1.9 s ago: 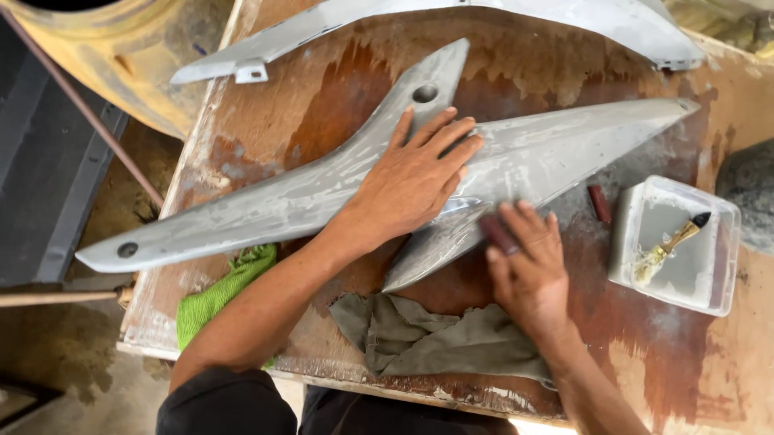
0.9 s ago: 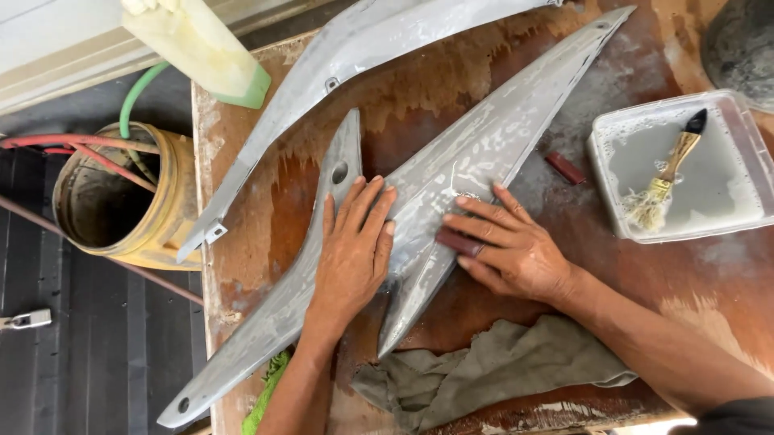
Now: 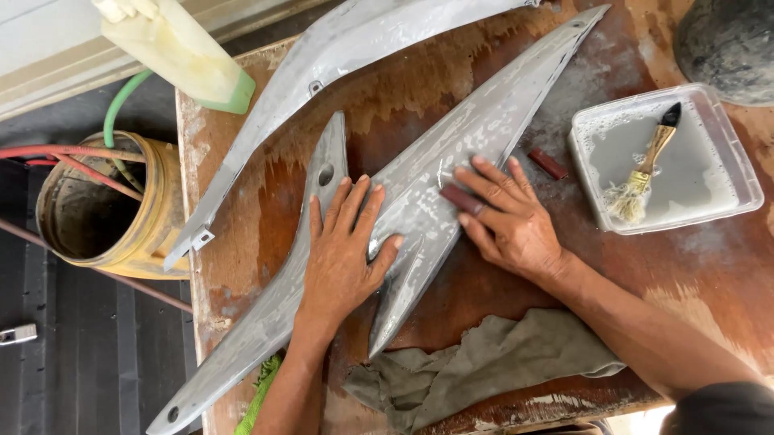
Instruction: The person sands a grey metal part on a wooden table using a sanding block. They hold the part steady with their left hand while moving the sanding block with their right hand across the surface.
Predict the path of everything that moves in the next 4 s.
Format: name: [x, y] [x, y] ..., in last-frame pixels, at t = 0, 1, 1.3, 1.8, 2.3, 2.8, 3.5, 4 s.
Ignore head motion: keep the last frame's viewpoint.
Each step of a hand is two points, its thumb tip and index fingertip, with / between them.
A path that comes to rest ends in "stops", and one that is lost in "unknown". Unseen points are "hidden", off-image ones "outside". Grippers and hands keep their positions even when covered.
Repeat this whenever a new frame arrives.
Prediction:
dark red sanding block: [461, 199] [444, 208] [444, 208] [458, 185] [469, 174] [474, 185] [491, 180] [504, 160]
left hand: [400, 236]/[379, 187] [396, 243]/[377, 193] [391, 240]/[376, 193] [385, 239]/[375, 198] [387, 240]/[376, 198] [385, 240]/[374, 199] [400, 236]/[381, 193] [470, 179]/[443, 130]
right hand: [459, 218]/[448, 194] [444, 227]/[428, 202] [442, 227]/[427, 199] [459, 206]/[445, 178] [465, 197]/[458, 170] [474, 207]/[464, 182] [485, 206]/[479, 173] [488, 190]/[494, 149]

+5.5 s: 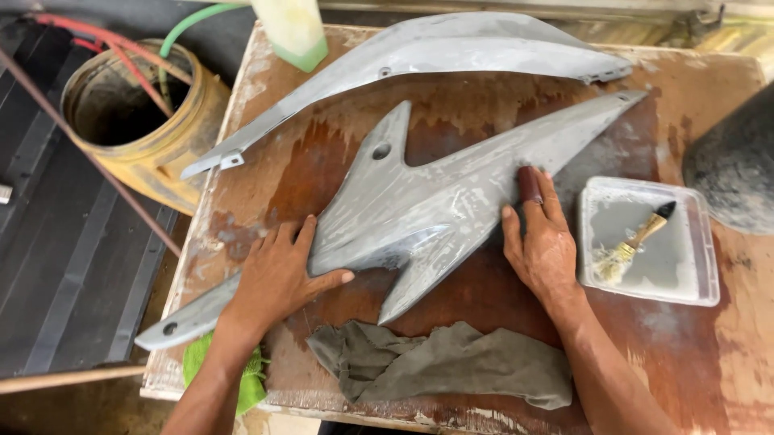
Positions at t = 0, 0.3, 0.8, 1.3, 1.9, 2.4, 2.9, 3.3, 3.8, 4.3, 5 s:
grey pointed three-pronged panel: [393, 215] [401, 211] [400, 214] [400, 214] [407, 222] [400, 223] [383, 230] [381, 231] [387, 230] [389, 231] [383, 236]
dark red sanding block: [528, 185] [548, 184] hidden hidden [401, 207] [377, 227] [372, 232] [325, 257] [324, 252] [355, 203] [359, 185]
left hand: [351, 276]/[309, 222] [445, 250]/[437, 207] [611, 251]/[607, 248] [617, 231]/[618, 217] [356, 206]/[345, 201] [353, 213]/[344, 210] [300, 236]/[308, 230] [282, 237]/[292, 249] [290, 239]/[300, 252] [313, 245]/[315, 241] [371, 268]/[345, 219]
right hand: [506, 207]/[518, 190] [522, 207]/[537, 200] [643, 242]/[638, 221] [660, 213]/[652, 201] [393, 222]/[401, 222] [373, 244]/[376, 237] [370, 245]/[373, 245] [325, 275]/[331, 267] [317, 276]/[325, 257] [350, 223]/[358, 205] [356, 197]/[364, 191]

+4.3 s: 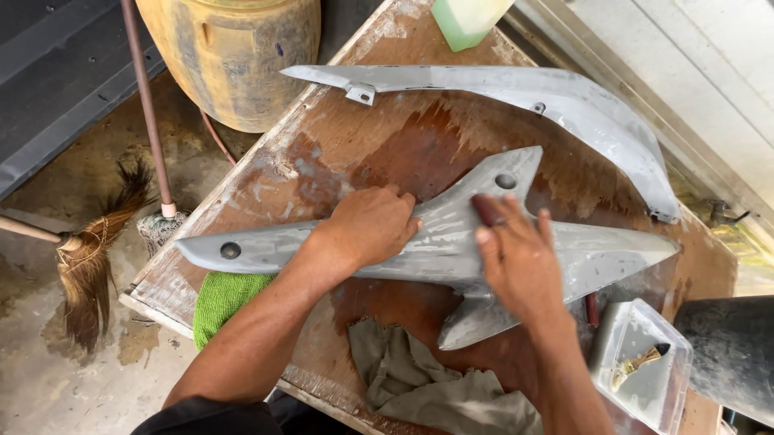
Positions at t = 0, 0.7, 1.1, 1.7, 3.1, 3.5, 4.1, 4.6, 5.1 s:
dark red sanding block: [487, 211] [494, 196] [499, 183] [501, 178] [532, 184] [543, 177] [536, 197] [529, 208] [527, 205]
left hand: [413, 224]/[398, 214] [466, 281]/[457, 217] [468, 279]/[459, 217] [469, 280]/[468, 221] stops
right hand: [477, 230]/[479, 213] [498, 209]/[482, 200] [510, 194]/[489, 183] [514, 184]/[488, 176] [550, 195]/[520, 184] [565, 187]/[533, 167] [537, 212]/[524, 199] [526, 224]/[515, 214] [524, 216]/[512, 215]

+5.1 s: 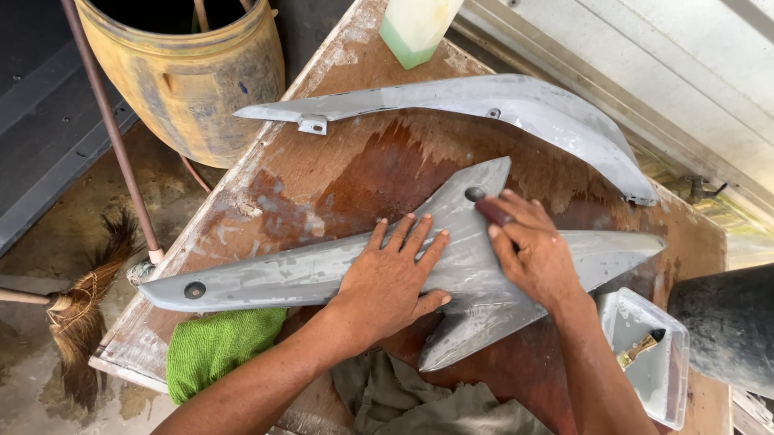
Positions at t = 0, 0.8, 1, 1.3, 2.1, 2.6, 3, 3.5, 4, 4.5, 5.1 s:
dark red sanding block: [492, 213] [480, 216] [478, 215] [466, 222] [504, 191] [480, 195] [486, 192] [491, 195] [495, 186] [493, 180] [479, 198]
right hand: [490, 224]/[479, 223] [478, 232]/[473, 229] [476, 232]/[467, 226] [464, 236]/[456, 234] [500, 201]/[495, 204] [476, 206]/[474, 215] [488, 200]/[488, 209] [499, 193]/[489, 201] [503, 180]/[496, 201] [492, 186]/[493, 206] [481, 206]/[475, 213]

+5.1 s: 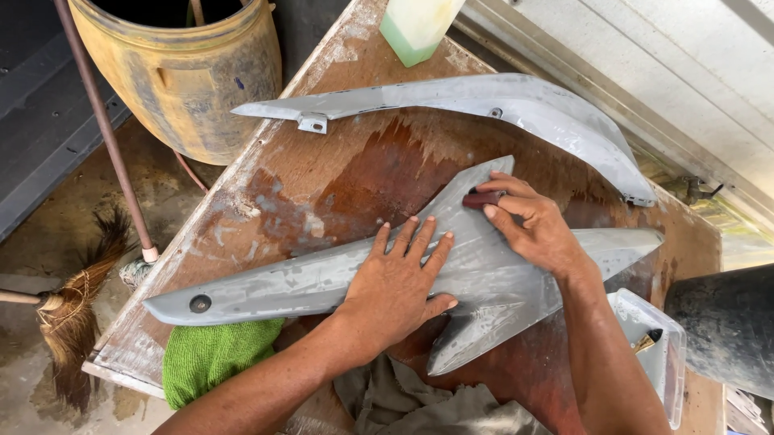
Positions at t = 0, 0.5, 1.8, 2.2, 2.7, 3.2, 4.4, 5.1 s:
dark red sanding block: [483, 198] [494, 182] [483, 194] [491, 195] [502, 181] [498, 185] [481, 189] [498, 196]
right hand: [484, 206]/[478, 213] [494, 193]/[499, 211] [484, 206]/[490, 218] [494, 206]/[503, 218] [504, 189]/[510, 209] [504, 195]/[503, 205] [487, 191]/[491, 212] [496, 211]/[497, 223]

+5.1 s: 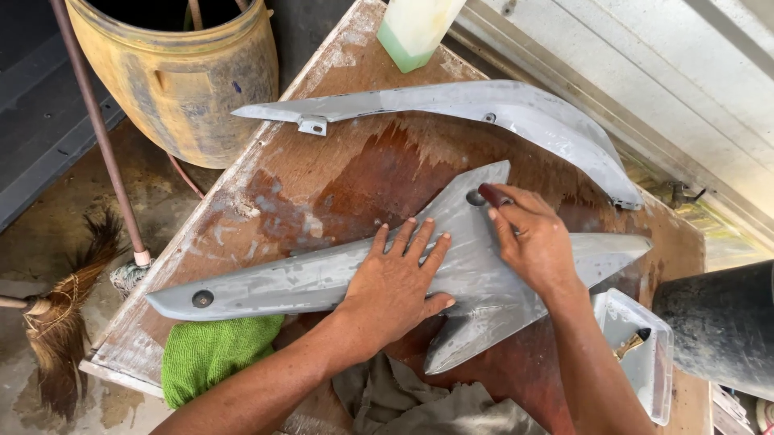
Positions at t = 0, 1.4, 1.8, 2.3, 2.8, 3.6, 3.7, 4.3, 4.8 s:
grey pointed three-pronged panel: [447, 263] [454, 259] [458, 252] [455, 253] [460, 252] stops
dark red sanding block: [495, 197] [507, 247] [497, 253] [468, 260] [503, 243] [526, 235] [486, 242] [499, 232] [514, 245]
left hand: [450, 298]/[441, 240] [455, 297]/[431, 230] [456, 296]/[439, 233] [414, 318]/[418, 226] [419, 308]/[441, 239] [421, 305]/[455, 247] [421, 306]/[453, 246] stops
right hand: [493, 212]/[494, 224] [500, 254]/[501, 251] [486, 263]/[484, 258] [463, 273]/[459, 256] [498, 255]/[493, 252] [513, 247]/[517, 231] [478, 263]/[474, 246] [492, 250]/[485, 256] [507, 259]/[508, 241]

